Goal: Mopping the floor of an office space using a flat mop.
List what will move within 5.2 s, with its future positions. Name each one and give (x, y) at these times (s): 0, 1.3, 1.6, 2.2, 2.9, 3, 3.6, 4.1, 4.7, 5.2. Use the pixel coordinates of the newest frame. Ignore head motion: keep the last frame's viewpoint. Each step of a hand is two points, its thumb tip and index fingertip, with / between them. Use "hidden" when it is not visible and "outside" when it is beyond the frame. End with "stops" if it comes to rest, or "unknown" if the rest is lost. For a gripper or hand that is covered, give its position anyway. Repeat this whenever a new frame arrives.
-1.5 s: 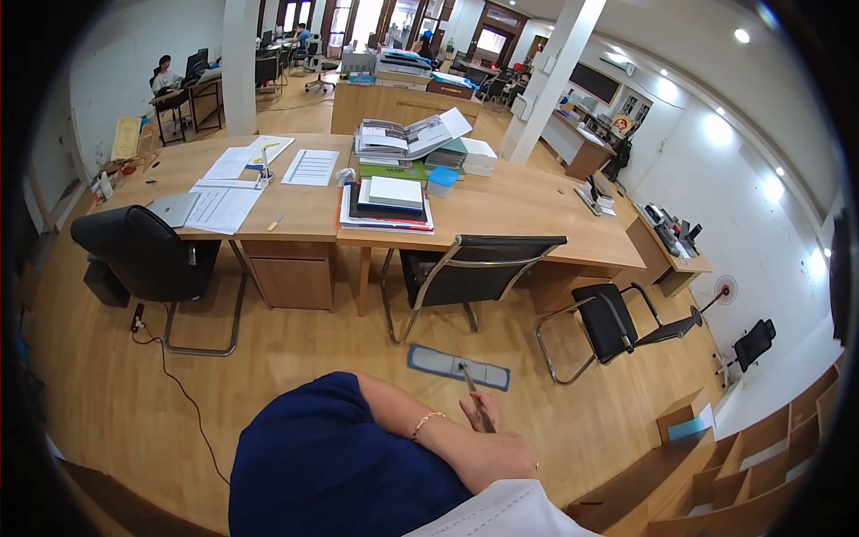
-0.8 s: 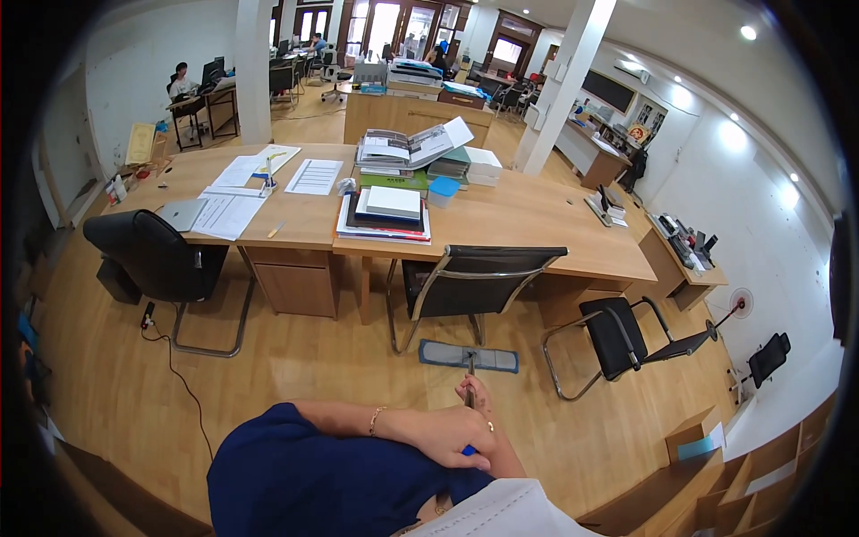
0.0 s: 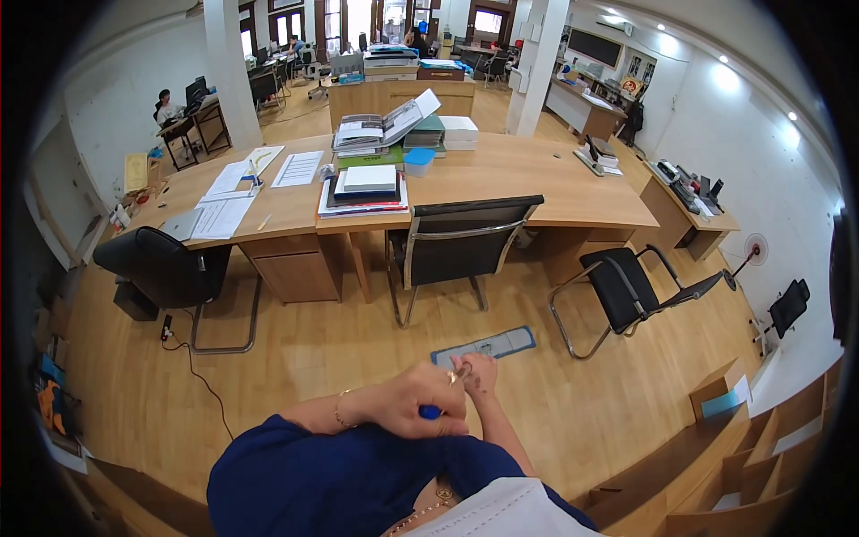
flat mop with blue-gray pad and metal handle: (483, 349) (546, 486) (559, 507) (524, 459) (455, 381) (469, 387) (570, 491) (590, 517) (597, 432) (597, 345)
left hand: (462, 430)/(451, 424) (518, 454)/(513, 449) (517, 470)/(511, 465) (431, 443)/(417, 437) (393, 499)/(381, 485) (409, 501)/(399, 485) (522, 522)/(512, 510) (567, 502)/(556, 496) (584, 429)/(566, 420) (600, 388)/(589, 375)
right hand: (451, 360)/(465, 368) (512, 463)/(515, 471) (523, 475)/(525, 481) (478, 423)/(482, 429) (408, 393)/(422, 397) (419, 396)/(433, 401) (518, 462)/(523, 471) (542, 480)/(544, 488) (535, 415)/(541, 422) (546, 367)/(552, 376)

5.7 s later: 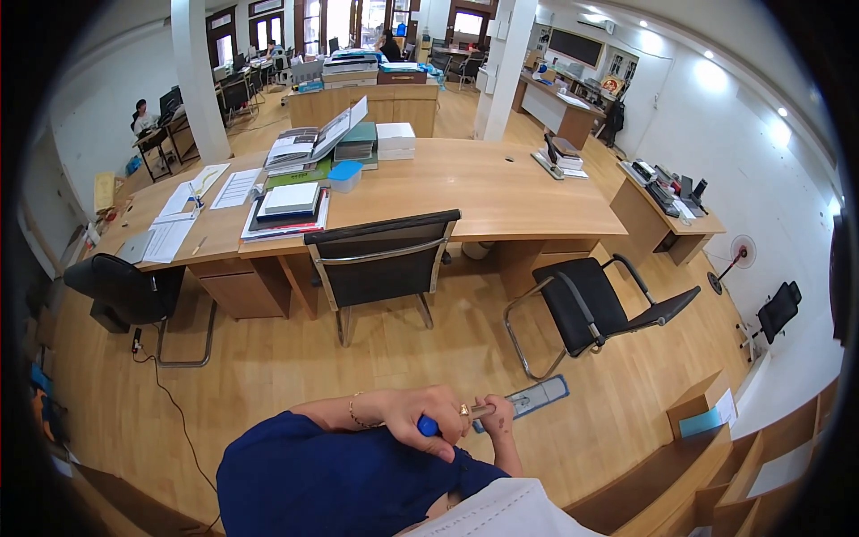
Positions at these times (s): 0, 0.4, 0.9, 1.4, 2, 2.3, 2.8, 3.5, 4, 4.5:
flat mop with blue-gray pad and metal handle: (521, 403) (560, 409) (613, 456) (613, 498) (564, 457) (519, 419) (495, 366) (497, 354) (503, 374) (524, 389)
left hand: (450, 458)/(435, 448) (519, 471)/(506, 464) (543, 497)/(543, 485) (566, 492)/(565, 486) (562, 481)/(544, 474) (547, 513)/(535, 502) (583, 436)/(575, 427) (531, 401)/(523, 396) (549, 426)/(544, 424) (555, 441)/(555, 442)
right hand: (475, 399)/(485, 409) (511, 410)/(520, 416) (528, 444)/(532, 451) (537, 472)/(540, 483) (500, 434)/(506, 435) (456, 422)/(463, 419) (571, 398)/(558, 394) (569, 446)/(562, 451) (612, 488)/(613, 486) (631, 509)/(627, 506)

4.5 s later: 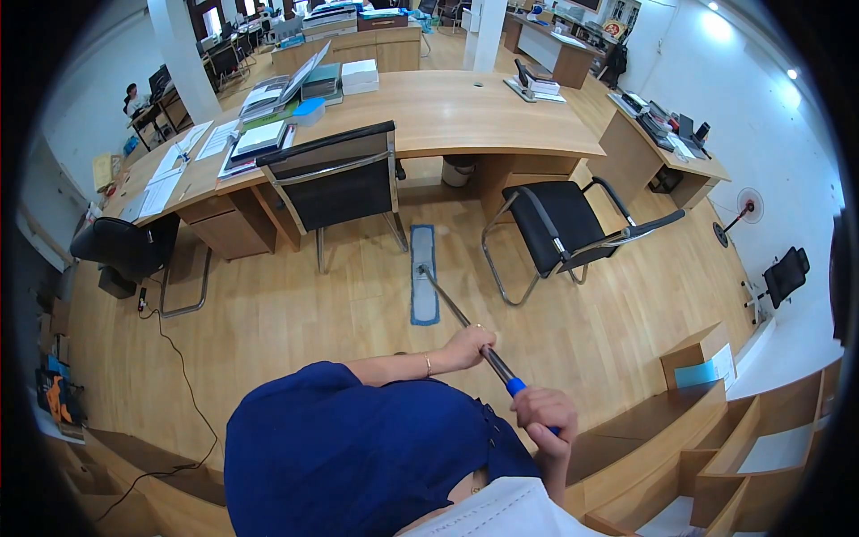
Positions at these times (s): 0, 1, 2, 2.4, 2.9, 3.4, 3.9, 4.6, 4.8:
flat mop with blue-gray pad and metal handle: (424, 273) (410, 165) (459, 180) (470, 190) (503, 243) (566, 311) (588, 308) (604, 256) (617, 249)
left hand: (489, 350)/(487, 351) (449, 238)/(452, 237) (503, 257)/(503, 254) (514, 274)/(512, 273) (561, 367)/(558, 364) (583, 439)/(582, 431) (593, 423)/(590, 418) (638, 333)/(628, 333) (634, 318)/(623, 318)
right hand: (531, 435)/(534, 432) (450, 241)/(457, 246) (522, 238)/(525, 251) (563, 268)/(566, 283) (689, 392)/(687, 409) (717, 469)/(711, 476) (674, 506)/(672, 502) (732, 352)/(721, 352) (722, 331)/(710, 333)

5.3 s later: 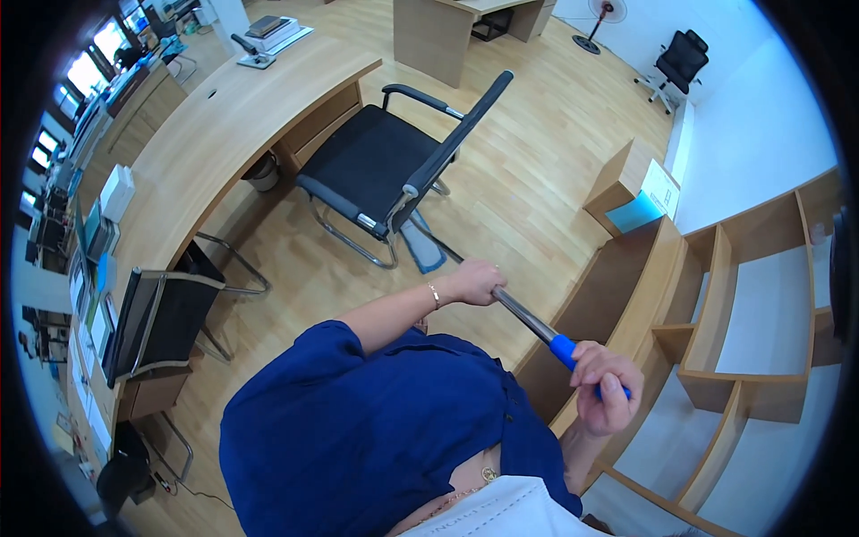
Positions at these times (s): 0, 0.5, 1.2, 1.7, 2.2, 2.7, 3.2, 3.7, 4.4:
flat mop with blue-gray pad and metal handle: (415, 228) (471, 288) (491, 245) (427, 249) (447, 214) (514, 216) (599, 233) (631, 251) (598, 272)
left hand: (501, 293)/(489, 291) (544, 352)/(540, 349) (523, 336)/(526, 324) (520, 361)/(549, 322) (450, 313)/(427, 302) (597, 312)/(580, 299) (674, 308)/(663, 295) (703, 307)/(695, 290) (662, 376)/(651, 367)
right hand: (608, 383)/(591, 380) (676, 467)/(648, 472) (611, 463)/(598, 444) (474, 314)/(486, 302) (430, 254)/(431, 247) (466, 248)/(475, 245) (531, 259)/(538, 257) (565, 270)/(572, 273) (518, 286)/(523, 285)

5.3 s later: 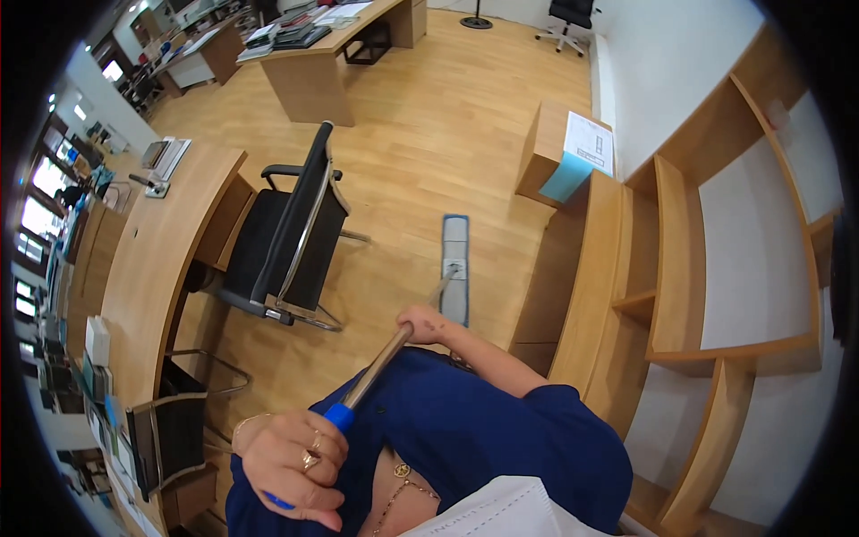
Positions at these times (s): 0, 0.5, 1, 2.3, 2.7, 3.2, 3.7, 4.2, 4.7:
flat mop with blue-gray pad and metal handle: (454, 271) (543, 274) (569, 247) (389, 144) (417, 127) (404, 107) (346, 126) (336, 118) (428, 88)
left hand: (343, 521)/(340, 500) (450, 459)/(438, 442) (545, 352)/(523, 346) (512, 136)/(500, 127) (528, 154)/(511, 149) (487, 134)/(481, 134) (417, 141)/(411, 149) (413, 150)/(406, 155) (523, 131)/(519, 132)
right hand: (398, 336)/(407, 332) (469, 305)/(481, 310) (497, 274)/(499, 276) (519, 85)/(513, 78) (606, 75)/(580, 85) (571, 46)/(561, 48) (488, 104)/(485, 94) (453, 109)/(464, 103) (586, 76)/(590, 78)

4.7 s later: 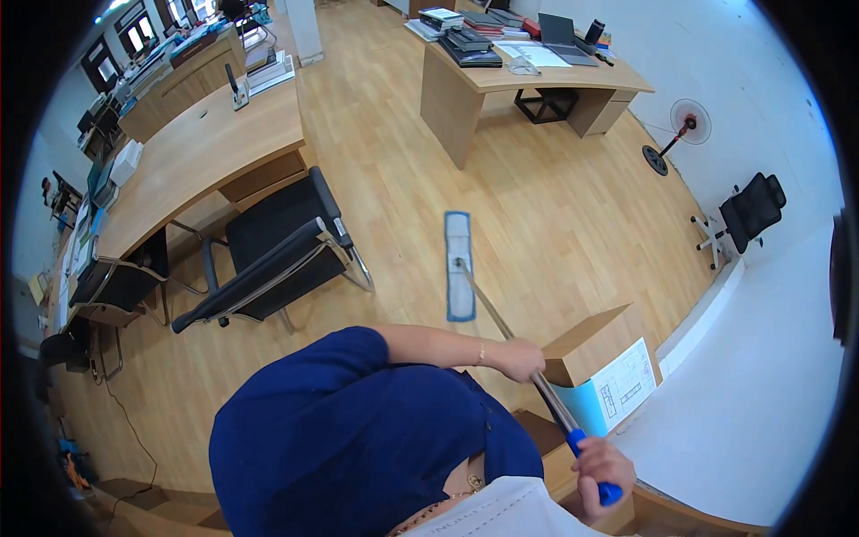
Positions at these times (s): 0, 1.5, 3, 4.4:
flat mop with blue-gray pad and metal handle: (459, 264) (427, 162) (406, 122) (332, 96)
left hand: (527, 379)/(524, 375) (519, 245)/(513, 242) (470, 156)/(468, 158) (394, 134)/(393, 135)
right hand: (579, 480)/(584, 482) (583, 261)/(574, 252) (530, 146)/(530, 142) (424, 107)/(426, 103)

